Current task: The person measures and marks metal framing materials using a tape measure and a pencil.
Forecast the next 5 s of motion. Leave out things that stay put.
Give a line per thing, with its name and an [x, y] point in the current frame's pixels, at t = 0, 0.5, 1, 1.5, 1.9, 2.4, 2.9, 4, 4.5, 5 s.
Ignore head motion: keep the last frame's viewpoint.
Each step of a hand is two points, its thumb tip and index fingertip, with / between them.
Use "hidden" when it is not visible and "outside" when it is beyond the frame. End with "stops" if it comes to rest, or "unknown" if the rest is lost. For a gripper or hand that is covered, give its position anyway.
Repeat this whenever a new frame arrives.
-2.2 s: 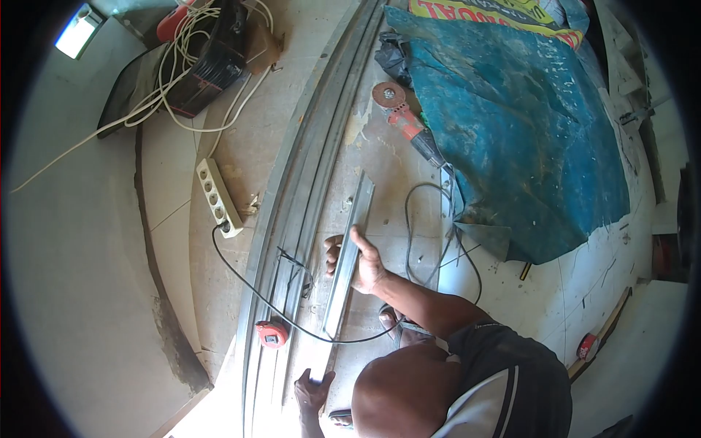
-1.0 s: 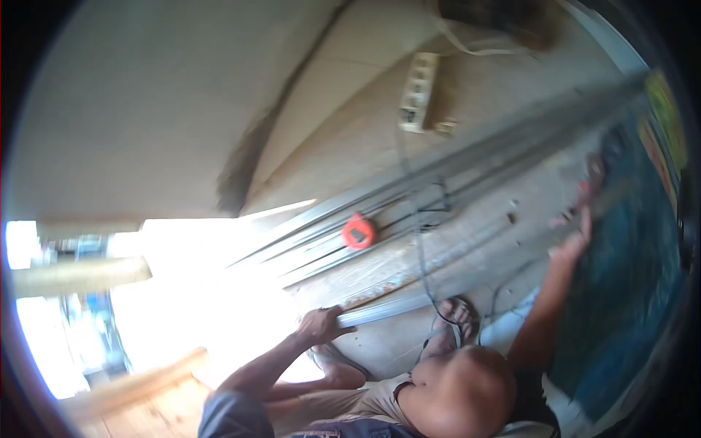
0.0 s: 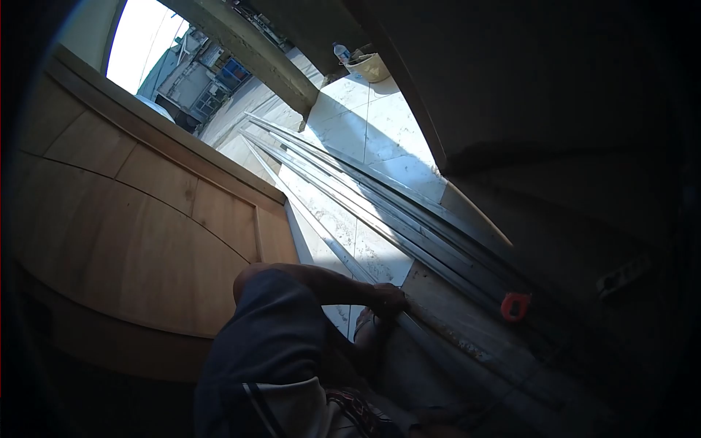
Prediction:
long square metal tube: [356, 272] [357, 272] [349, 265] [351, 275] [357, 287] [363, 269] [373, 254] [481, 394] outside hidden
left hand: [393, 326]/[399, 313] [472, 400]/[483, 385] [380, 320]/[388, 309] [407, 350]/[409, 335] [408, 362]/[410, 345] [426, 371]/[431, 352] [450, 376]/[454, 355] [428, 346]/[436, 325] [455, 414]/[474, 395] unknown
right hand: [544, 425]/[554, 425] [534, 420]/[551, 421] [526, 429]/[544, 430] [529, 424]/[548, 428] [525, 420]/[548, 421] [523, 416]/[546, 417] [520, 417]/[543, 417] outside outside unknown

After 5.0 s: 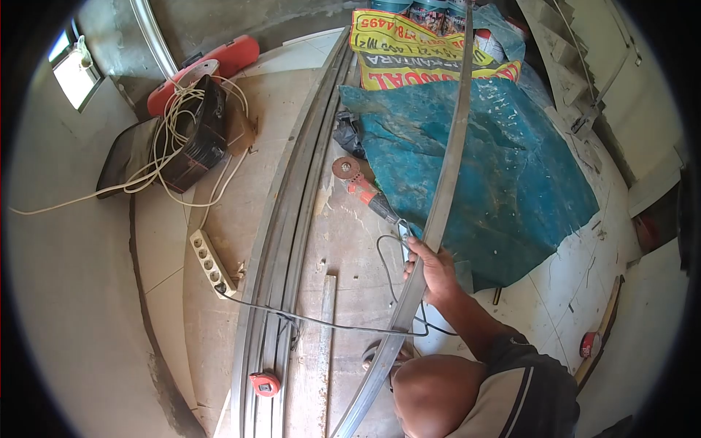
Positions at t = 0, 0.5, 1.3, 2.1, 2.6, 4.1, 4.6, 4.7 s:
long square metal tube: [426, 237] [442, 238] [437, 241] [365, 406] outside hidden hidden hidden

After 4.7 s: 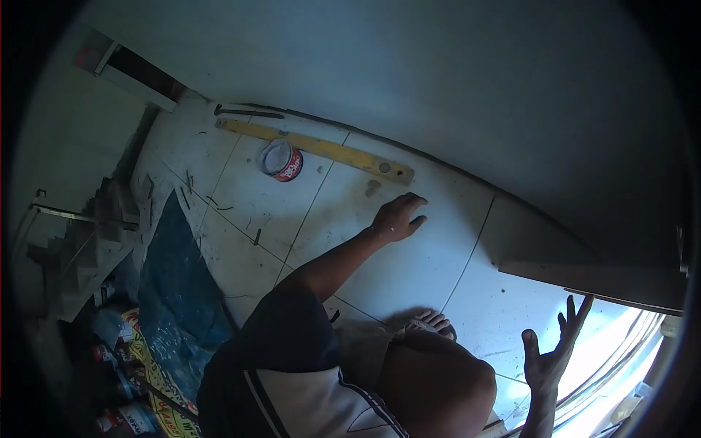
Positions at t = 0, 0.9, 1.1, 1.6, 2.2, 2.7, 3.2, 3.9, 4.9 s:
small red tin can: [282, 161] [375, 189] [484, 247] [509, 259] [502, 263] stops
wooden panel door: [602, 283] [635, 238] [629, 231] [616, 233] stops
left hand: [424, 218]/[424, 202] [384, 212]/[383, 173] [480, 270]/[504, 239] [505, 302]/[525, 283] [504, 291]/[524, 268] [376, 179]/[380, 149] [409, 204]/[419, 173] [473, 373]/[482, 374] [406, 410]/[416, 407]
right hand: [532, 330]/[583, 295] [571, 269]/[609, 247] [567, 276]/[607, 251] [553, 312]/[577, 298] [497, 340]/[512, 332] [516, 309]/[531, 298] [517, 307]/[534, 299] [525, 395]/[536, 395] outside

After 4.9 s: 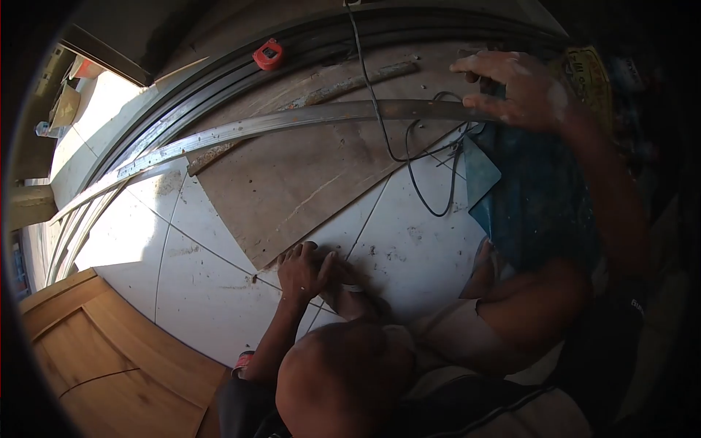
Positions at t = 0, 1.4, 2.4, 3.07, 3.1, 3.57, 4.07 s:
red tape measure: [268, 55] [268, 55] [271, 52] [537, 160] [536, 163] [548, 181] [544, 185]
left hand: [327, 254]/[314, 247] [374, 148]/[361, 146] [295, 54]/[274, 48] [545, 178]/[542, 136] [544, 181]/[541, 135] [559, 208]/[548, 126] [495, 177]/[491, 180]
right hand: [469, 96]/[457, 61] [561, 165]/[557, 158] [545, 183]/[544, 179] [548, 148]/[544, 146] [547, 154]/[543, 153] [550, 180]/[534, 168] [597, 181]/[592, 179]

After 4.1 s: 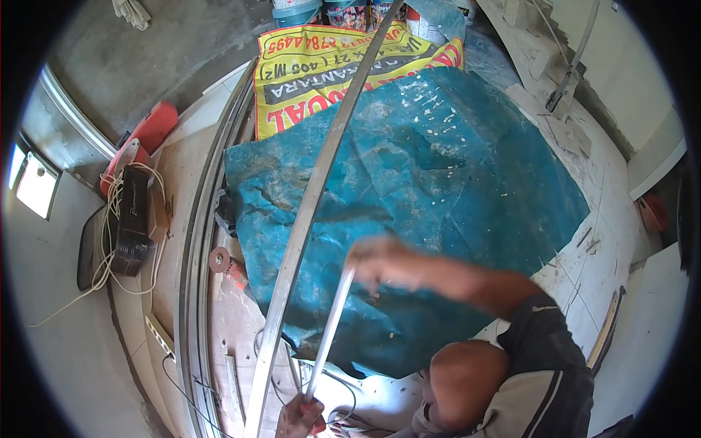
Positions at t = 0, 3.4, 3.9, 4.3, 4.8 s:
red tape measure: [312, 418] [318, 303] [320, 305] stops
left hand: [314, 404]/[317, 404] [325, 307]/[330, 313] unknown
right hand: [356, 261]/[354, 265] [388, 48]/[384, 50] unknown

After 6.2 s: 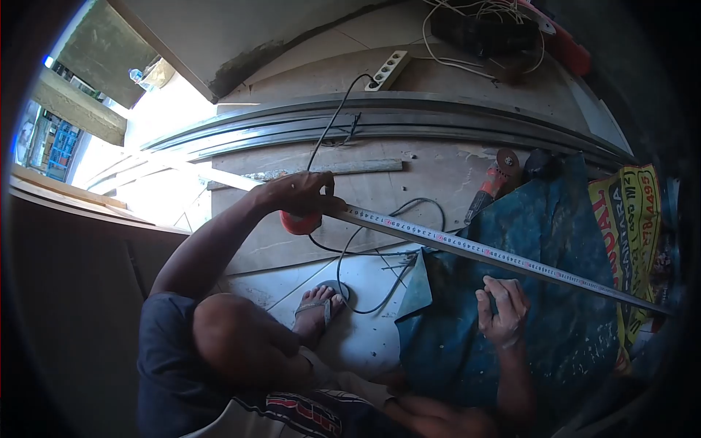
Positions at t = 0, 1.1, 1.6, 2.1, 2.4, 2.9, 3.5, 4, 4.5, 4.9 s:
red tape measure: [300, 219] [289, 213] [333, 206] [357, 242] [315, 240] [314, 247] [266, 241] [245, 231] stops
left hand: [342, 208]/[327, 196] [326, 201]/[309, 195] [325, 189]/[325, 196] [346, 223]/[336, 215] [363, 231]/[351, 224] [361, 236]/[343, 231] [303, 229]/[286, 212] [275, 220]/[265, 206] [279, 214]/[266, 205] [275, 216]/[262, 209]
right hand: [485, 289]/[492, 276] [454, 254]/[465, 227] [521, 277]/[532, 269] [582, 300]/[586, 295] [597, 312]/[606, 295] [581, 305]/[604, 285] [467, 286]/[482, 247] [474, 282]/[481, 254] [462, 283]/[480, 257] [361, 295]/[365, 272]

